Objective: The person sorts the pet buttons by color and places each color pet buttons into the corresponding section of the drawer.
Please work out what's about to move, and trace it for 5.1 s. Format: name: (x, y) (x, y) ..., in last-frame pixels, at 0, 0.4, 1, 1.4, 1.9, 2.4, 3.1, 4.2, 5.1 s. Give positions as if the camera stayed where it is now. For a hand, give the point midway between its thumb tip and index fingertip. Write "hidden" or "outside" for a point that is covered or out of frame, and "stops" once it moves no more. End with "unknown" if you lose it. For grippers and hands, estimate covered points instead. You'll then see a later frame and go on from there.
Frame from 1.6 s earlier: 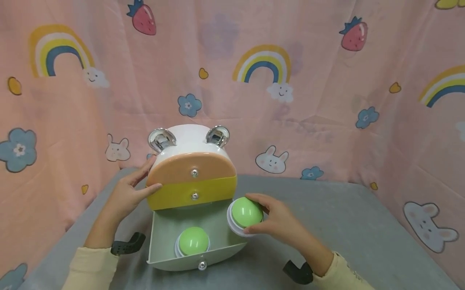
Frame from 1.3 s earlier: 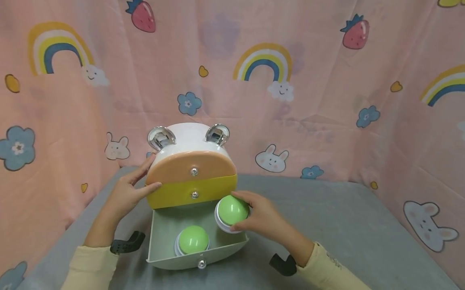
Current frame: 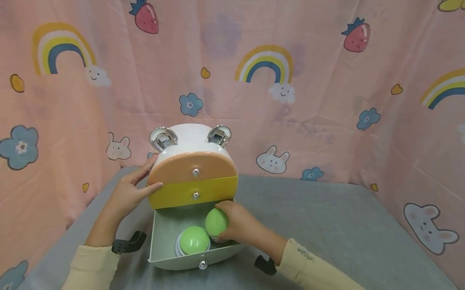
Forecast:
green pet button: (217, 224) (218, 225) (211, 216) (211, 216) (211, 216) (211, 216) (211, 216) hidden hidden
pale green drawer: (198, 239) (198, 239) (198, 239) (198, 239) (198, 239) (198, 235) (196, 223) (194, 215) (193, 212)
right hand: (223, 222) (223, 219) (213, 267) (209, 278) (205, 271) (206, 257) (204, 234) (201, 219) (200, 215)

